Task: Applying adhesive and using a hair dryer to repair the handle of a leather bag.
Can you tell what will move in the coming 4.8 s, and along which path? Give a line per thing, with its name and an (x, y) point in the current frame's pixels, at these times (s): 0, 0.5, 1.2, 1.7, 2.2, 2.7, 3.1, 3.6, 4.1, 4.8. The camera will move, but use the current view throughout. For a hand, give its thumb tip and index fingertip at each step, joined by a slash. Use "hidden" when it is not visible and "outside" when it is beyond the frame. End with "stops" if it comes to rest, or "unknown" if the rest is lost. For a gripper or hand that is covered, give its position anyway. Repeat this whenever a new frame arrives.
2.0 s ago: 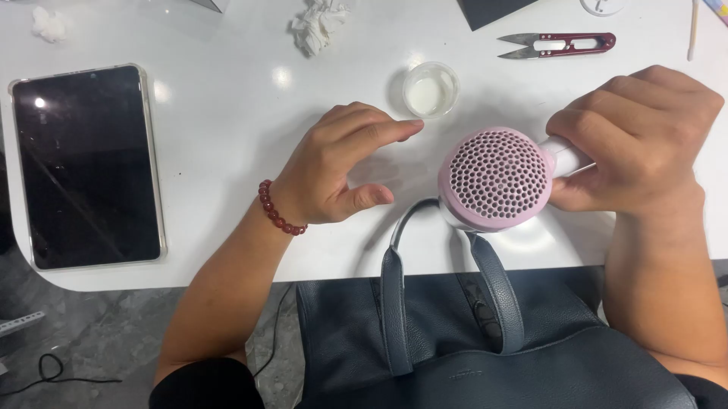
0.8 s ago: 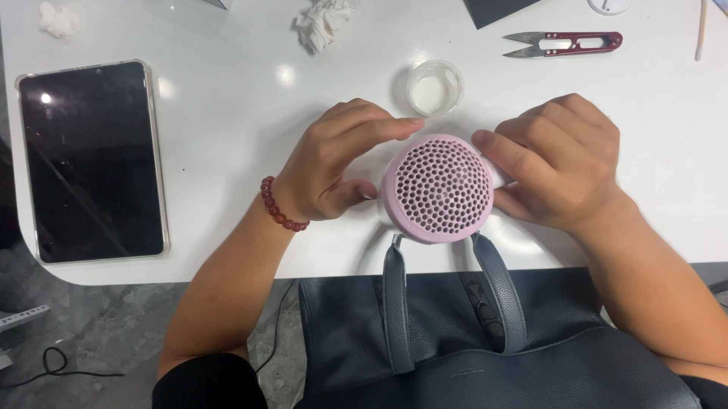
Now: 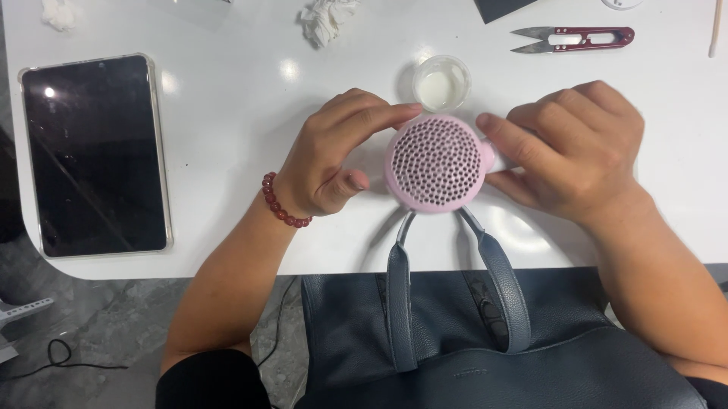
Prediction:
pink and white hair dryer: (439, 164) (427, 192) (414, 182) (424, 159) (433, 194) (445, 146) (436, 153) (452, 154) (520, 170) (597, 198)
left hand: (357, 186)/(412, 112) (355, 189)/(416, 115) (337, 190)/(408, 107) (346, 191)/(404, 99) (340, 187)/(401, 97) (340, 189)/(401, 100) (346, 193)/(400, 105) (347, 188)/(398, 103) (346, 185)/(397, 102) (346, 187)/(397, 108)
right hand: (462, 163)/(484, 120) (450, 188)/(466, 138) (442, 182)/(455, 137) (447, 164)/(471, 122) (448, 193)/(465, 144) (467, 145)/(487, 102) (465, 158)/(479, 110) (491, 156)/(500, 115) (541, 172)/(562, 137) (604, 241)/(613, 181)

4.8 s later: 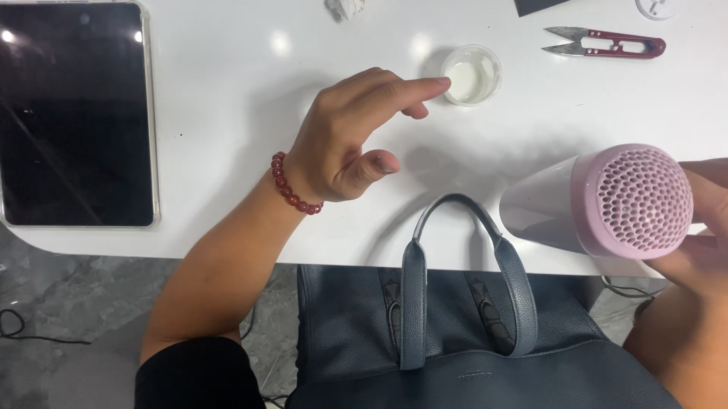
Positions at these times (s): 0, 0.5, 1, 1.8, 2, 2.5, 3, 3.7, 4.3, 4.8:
pink and white hair dryer: (609, 204) (557, 174) (527, 150) (525, 156) (499, 175) (463, 198) (469, 174) (468, 188) (459, 192) (503, 155)
left hand: (384, 170)/(440, 86) (393, 177)/(448, 111) (403, 178)/(450, 107) (414, 188)/(462, 99) (408, 185)/(461, 100) (395, 156)/(445, 76) (386, 159)/(444, 78) (386, 257)/(455, 111) (383, 247)/(451, 121) (416, 212)/(458, 110)
right hand: (610, 247)/(628, 188) (571, 179)/(622, 149) (540, 153)/(582, 136) (536, 159)/(575, 146) (505, 172)/(547, 151) (482, 183)/(511, 158) (487, 186)/(522, 139) (487, 189)/(530, 143) (491, 188)/(517, 139) (537, 163)/(569, 116)

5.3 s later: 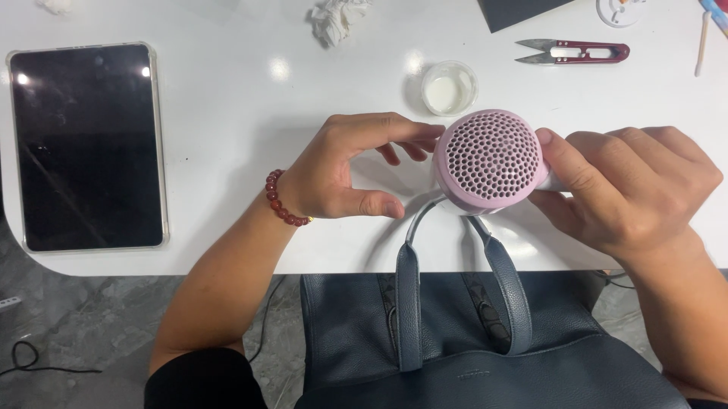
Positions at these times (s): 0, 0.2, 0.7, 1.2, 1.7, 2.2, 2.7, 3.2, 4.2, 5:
pink and white hair dryer: (490, 162) (502, 167) (465, 170) (486, 162) (526, 186) (546, 186) (525, 178) (482, 177) (458, 179) (462, 162)
left hand: (400, 221)/(432, 132) (402, 220)/(433, 139) (384, 201)/(424, 135) (387, 198)/(424, 134) (388, 195)/(425, 133) (393, 190)/(421, 134) (393, 189)/(423, 133) (373, 184)/(421, 130) (365, 175)/(424, 127) (361, 178)/(424, 122)
right hand: (526, 168)/(542, 130) (534, 171)/(551, 133) (499, 178)/(510, 134) (516, 169)/(532, 128) (557, 185)/(577, 161) (567, 186)/(588, 159) (558, 171)/(571, 151) (507, 172)/(524, 146) (485, 181)/(506, 144) (485, 166)/(510, 139)

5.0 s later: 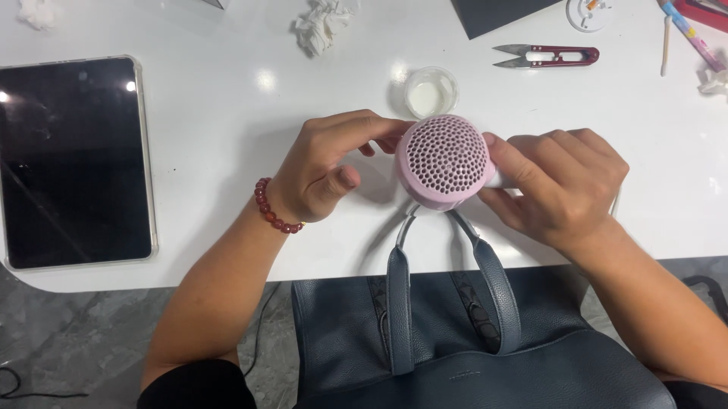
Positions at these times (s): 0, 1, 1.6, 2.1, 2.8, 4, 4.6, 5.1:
pink and white hair dryer: (446, 162) (499, 176) (526, 201) (530, 189) (528, 205) (441, 199) (439, 256) (443, 189)
left hand: (347, 179)/(407, 125) (348, 176)/(405, 123) (353, 170)/(406, 118) (355, 167)/(406, 120) (354, 180)/(406, 127) (340, 174)/(402, 122) stops
right hand: (468, 165)/(490, 138) (530, 180)/(544, 150) (559, 196)/(575, 178) (550, 183)/(570, 164) (553, 198)/(567, 176) (471, 192)/(475, 159) (460, 228)/(466, 200) (473, 193)/(488, 164)

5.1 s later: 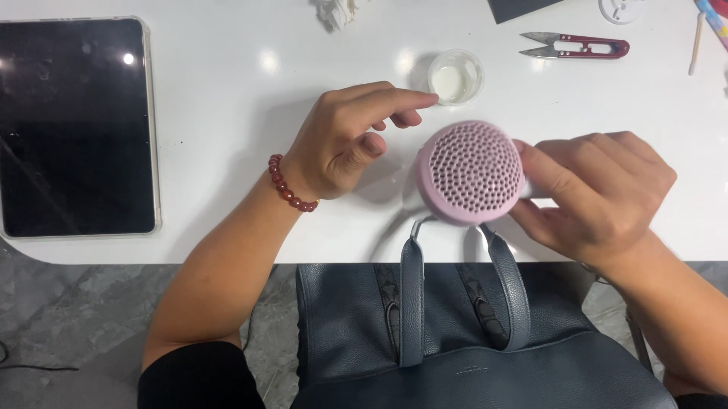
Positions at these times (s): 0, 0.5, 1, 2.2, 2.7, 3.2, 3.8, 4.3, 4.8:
pink and white hair dryer: (469, 174) (463, 198) (505, 149) (516, 159) (541, 162) (557, 194) (539, 162) (529, 168) (545, 170)
left hand: (370, 147)/(430, 105) (367, 150)/(433, 108) (358, 164)/(434, 112) (363, 161)/(435, 114) (396, 143)/(434, 105) (412, 144)/(433, 115) (408, 126)/(434, 109) (400, 106)/(427, 106) (405, 110)/(421, 107)
right hand: (499, 180)/(520, 149) (483, 195)/(502, 160) (525, 172)/(551, 130) (545, 169)/(572, 143) (566, 174)/(590, 149) (576, 192)/(608, 167) (577, 173)/(595, 140) (568, 181)/(584, 148) (574, 183)/(594, 148)

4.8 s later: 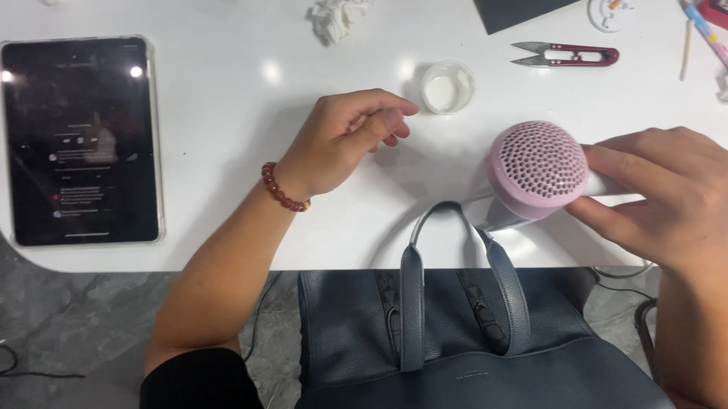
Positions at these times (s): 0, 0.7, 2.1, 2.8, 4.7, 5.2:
pink and white hair dryer: (536, 174) (551, 167) (495, 170) (465, 211) hidden hidden
left hand: (398, 119)/(414, 115) (407, 141)/(404, 120) (419, 172)/(422, 147) (411, 150)/(419, 142) (426, 311)/(439, 285) (436, 324)/(443, 293)
right hand: (565, 186)/(581, 151) (572, 195)/(564, 173) (534, 183)/(550, 152) (489, 207)/(510, 180) unknown

